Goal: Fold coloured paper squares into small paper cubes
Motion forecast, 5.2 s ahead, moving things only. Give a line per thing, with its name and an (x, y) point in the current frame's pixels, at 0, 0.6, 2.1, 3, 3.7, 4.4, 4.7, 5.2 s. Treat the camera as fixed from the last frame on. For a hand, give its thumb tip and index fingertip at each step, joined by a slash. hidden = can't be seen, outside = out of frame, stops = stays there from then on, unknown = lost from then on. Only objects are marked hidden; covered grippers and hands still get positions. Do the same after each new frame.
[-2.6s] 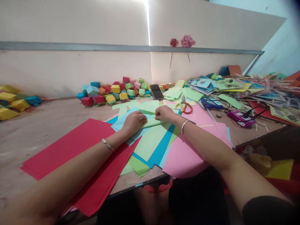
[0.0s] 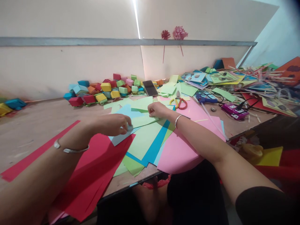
light green paper square: (144, 121) (147, 119) (143, 110) (138, 107) (136, 104) (137, 106) (139, 106) (143, 109)
left hand: (127, 132)/(125, 134) (145, 124)/(147, 121) (136, 108)/(129, 99) (134, 111)/(137, 114) (125, 100)/(133, 103) (135, 108)/(137, 105) (135, 106)/(132, 101) (135, 108)/(135, 106)
right hand: (151, 116)/(150, 115) (150, 116)/(150, 114) (154, 107)/(153, 107) (143, 111)/(126, 94) (148, 105)/(143, 110) (145, 105)/(153, 106) (146, 105)/(154, 106) (148, 102)/(147, 102)

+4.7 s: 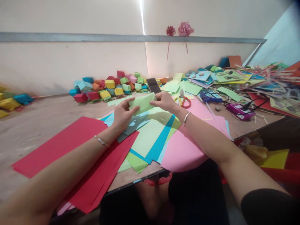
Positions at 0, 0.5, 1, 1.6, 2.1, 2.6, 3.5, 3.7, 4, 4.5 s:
light green paper square: (142, 104) (147, 107) (147, 110) (148, 116) (149, 116) (148, 115) (150, 116) stops
left hand: (139, 104)/(136, 98) (139, 106)/(139, 103) (138, 107)/(138, 108) (141, 114)/(144, 114) (143, 115)/(150, 117) (144, 116)/(149, 118) (146, 116)/(148, 119) (147, 116)/(149, 119) (145, 115)/(149, 118) (148, 121)/(147, 116)
right hand: (150, 103)/(158, 104) (152, 100)/(151, 99) (153, 102)/(153, 103) (154, 111)/(154, 111) (153, 110)/(150, 113) (155, 115)/(148, 118) (166, 126)/(163, 127) (171, 119)/(167, 120) (163, 127)/(159, 128) (163, 126)/(161, 128)

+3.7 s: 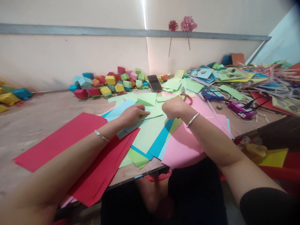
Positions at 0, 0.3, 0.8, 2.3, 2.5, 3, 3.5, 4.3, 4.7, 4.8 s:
light green paper square: (153, 112) (151, 113) (152, 113) (143, 99) (141, 94) (137, 99) (138, 97) (148, 101) (158, 103) (158, 103)
stack of light blue paper squares: (124, 116) (124, 116) (124, 116) (124, 116) (124, 116) (124, 116) (124, 116) (124, 116) (128, 108) (129, 108)
left hand: (148, 113)/(150, 116) (146, 112)/(150, 115) (149, 118)/(148, 113) (127, 94)/(126, 90) (132, 97)/(124, 88) (137, 104)/(144, 99) (136, 105)/(141, 101) (143, 109)/(142, 109) (145, 126)/(143, 110) (144, 123)/(144, 112)
right hand: (172, 117)/(168, 118) (164, 125)/(160, 126) (164, 123)/(162, 125) (157, 99)/(154, 100) (156, 92)/(153, 94) (149, 101)/(148, 105) (149, 100)/(145, 102) (162, 111)/(160, 112) (161, 93)/(160, 95) (160, 91)/(160, 94)

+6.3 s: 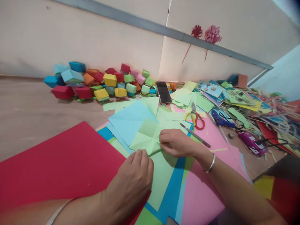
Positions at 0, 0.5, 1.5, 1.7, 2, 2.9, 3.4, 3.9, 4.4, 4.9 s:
light green paper square: (148, 137) (148, 137) (148, 136) (148, 135) (148, 136) (151, 137) (151, 135) (155, 133) stops
left hand: (142, 166)/(145, 163) (141, 165)/(149, 156) (148, 163)/(148, 160) (148, 163)/(147, 161) (149, 163)/(145, 163) (151, 164)/(150, 158) (156, 165)/(154, 160) (154, 159)/(151, 154) (152, 161)/(151, 154) (152, 161)/(153, 151)
right hand: (162, 145)/(165, 149) (160, 143)/(164, 146) (159, 144)/(163, 146) (159, 144)/(163, 146) (159, 144)/(163, 143) (165, 146)/(170, 142) (165, 147)/(171, 143) (176, 130)/(164, 126) (167, 141)/(163, 143) (160, 139)/(166, 138)

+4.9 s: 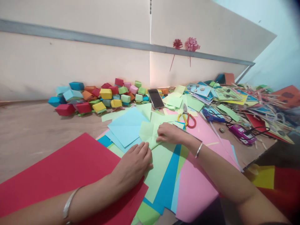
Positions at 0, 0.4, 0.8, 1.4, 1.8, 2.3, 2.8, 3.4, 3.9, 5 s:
light green paper square: (150, 134) (149, 135) (148, 134) (148, 134) (148, 134) (148, 134) (150, 135) (152, 134) (152, 133) (152, 140)
left hand: (149, 161)/(150, 153) (150, 161)/(151, 152) (150, 162)/(152, 150) (149, 160)/(155, 148) (149, 161)/(155, 148) (150, 163)/(154, 148) (150, 163)/(153, 148) (151, 159)/(153, 150) (150, 159)/(151, 153) (150, 162)/(148, 155)
right hand: (156, 141)/(161, 139) (153, 142)/(159, 137) (153, 143)/(158, 137) (153, 142)/(159, 138) (153, 141)/(159, 139) (152, 140)/(158, 139) (158, 143)/(162, 135) (163, 140)/(166, 136) (168, 130)/(161, 125) (162, 146)/(162, 147)

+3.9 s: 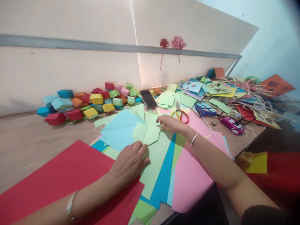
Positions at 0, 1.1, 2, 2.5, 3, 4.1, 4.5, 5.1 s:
light green paper square: (146, 133) (147, 140) (145, 140) (144, 139) (144, 138) (147, 137) (150, 134) (148, 135)
left hand: (146, 158)/(146, 152) (146, 161)/(144, 155) (146, 162)/(145, 159) (147, 161)/(145, 159) (147, 158)/(150, 153) (149, 156)/(150, 151) (148, 155)/(152, 149) (145, 156)/(147, 153)
right hand: (162, 128)/(155, 124) (157, 145)/(157, 145) (151, 140)/(155, 137) (150, 141)/(155, 139) (149, 142)/(153, 139) (158, 139)/(160, 134) (164, 127)/(156, 123) (160, 129)/(151, 132)

